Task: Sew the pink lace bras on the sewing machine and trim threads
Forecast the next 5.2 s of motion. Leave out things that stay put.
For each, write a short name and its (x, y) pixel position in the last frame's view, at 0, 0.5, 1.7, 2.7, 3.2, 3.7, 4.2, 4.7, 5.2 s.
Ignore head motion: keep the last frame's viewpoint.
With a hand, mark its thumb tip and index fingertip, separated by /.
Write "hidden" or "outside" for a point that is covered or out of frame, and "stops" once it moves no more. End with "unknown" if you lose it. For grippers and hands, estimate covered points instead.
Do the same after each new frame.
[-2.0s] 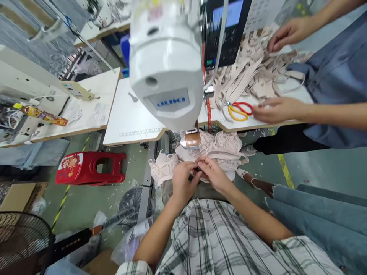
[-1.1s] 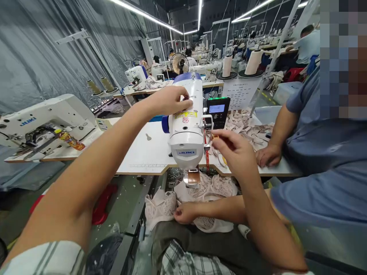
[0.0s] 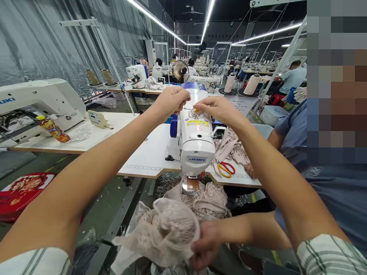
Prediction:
purple bobbin: hidden hidden (185, 101) (184, 110) (183, 113) (166, 161) (186, 192) (199, 213) hidden
left hand: (190, 98)/(188, 102) (192, 104)/(189, 109) (191, 87)/(188, 98) (192, 104)/(189, 109) (190, 114)/(184, 115) (184, 155)/(175, 164) (192, 207)/(190, 211) (197, 212)/(197, 207) (192, 202)/(196, 199)
right hand: (194, 106)/(195, 110) (202, 108)/(200, 111) (194, 109)/(200, 112) (196, 109)/(199, 112) (197, 112)/(194, 110) unknown

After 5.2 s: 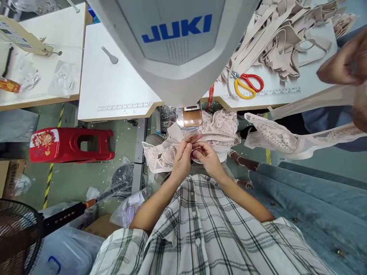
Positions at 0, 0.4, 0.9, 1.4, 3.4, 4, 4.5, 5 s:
thread snips on a red cord: hidden hidden hidden hidden (237, 152) (227, 153) (214, 154) (207, 152)
left hand: (191, 143)/(196, 137) (193, 142)/(196, 136) (202, 149)/(205, 138) (194, 149)/(194, 143) (187, 157)/(188, 134) (204, 167)/(209, 142) (198, 165)/(195, 133) (198, 164)/(199, 136)
right hand: (191, 151)/(191, 147) (194, 151)/(193, 148) (199, 152)/(197, 148) (199, 148)/(197, 150) (238, 137)/(235, 134) (209, 153)/(202, 160) (207, 155)/(202, 159) (196, 155)/(196, 157)

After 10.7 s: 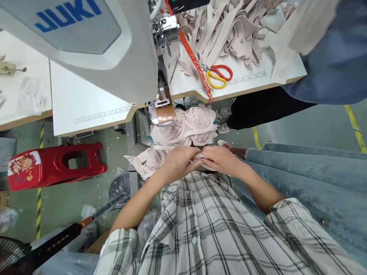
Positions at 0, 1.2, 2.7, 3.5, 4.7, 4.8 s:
pink lace bra: (186, 134) (183, 136) (181, 120) (180, 134) (177, 135) (176, 135)
left hand: (203, 161)/(201, 154) (169, 154)/(173, 150) (156, 143)/(156, 155) (159, 150)/(155, 153) unknown
right hand: (199, 158)/(206, 163) (189, 154)/(190, 158) (179, 12)/outside (181, 122)/(177, 125) (165, 146)/(168, 146) (160, 151)/(163, 151)

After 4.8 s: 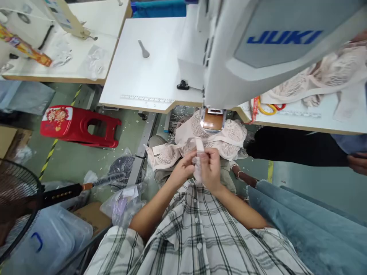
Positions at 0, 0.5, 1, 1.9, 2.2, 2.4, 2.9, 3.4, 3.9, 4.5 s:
pink lace bra: (206, 141) (219, 138) (210, 135) (207, 134) (209, 133) (209, 134) (211, 138) (213, 135) (219, 135) (220, 136)
right hand: (203, 154)/(202, 154) (200, 152)/(199, 153) (202, 154)/(203, 152) (208, 149)/(205, 149) (206, 147)/(202, 148) (207, 150)/(206, 152) (210, 153)/(210, 157) (220, 151)/(218, 144) (220, 153)/(221, 149) (219, 148)/(217, 154)

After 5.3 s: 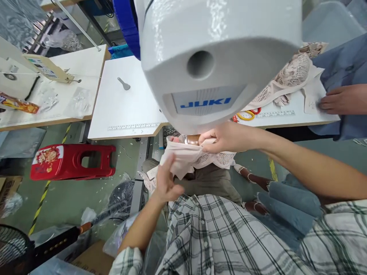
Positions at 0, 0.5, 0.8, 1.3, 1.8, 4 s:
pink lace bra: (192, 157) (192, 149) (196, 150) (193, 150) (193, 148) (195, 152)
left hand: (181, 189)/(174, 153) (193, 164)/(196, 146) (195, 162)/(191, 138) (191, 158)/(199, 147) (196, 157)/(201, 143) (199, 153)/(193, 141)
right hand: (205, 152)/(207, 154) (205, 141)/(215, 141) (208, 142)/(216, 140) (205, 142)/(216, 146) (204, 139)/(202, 141) unknown

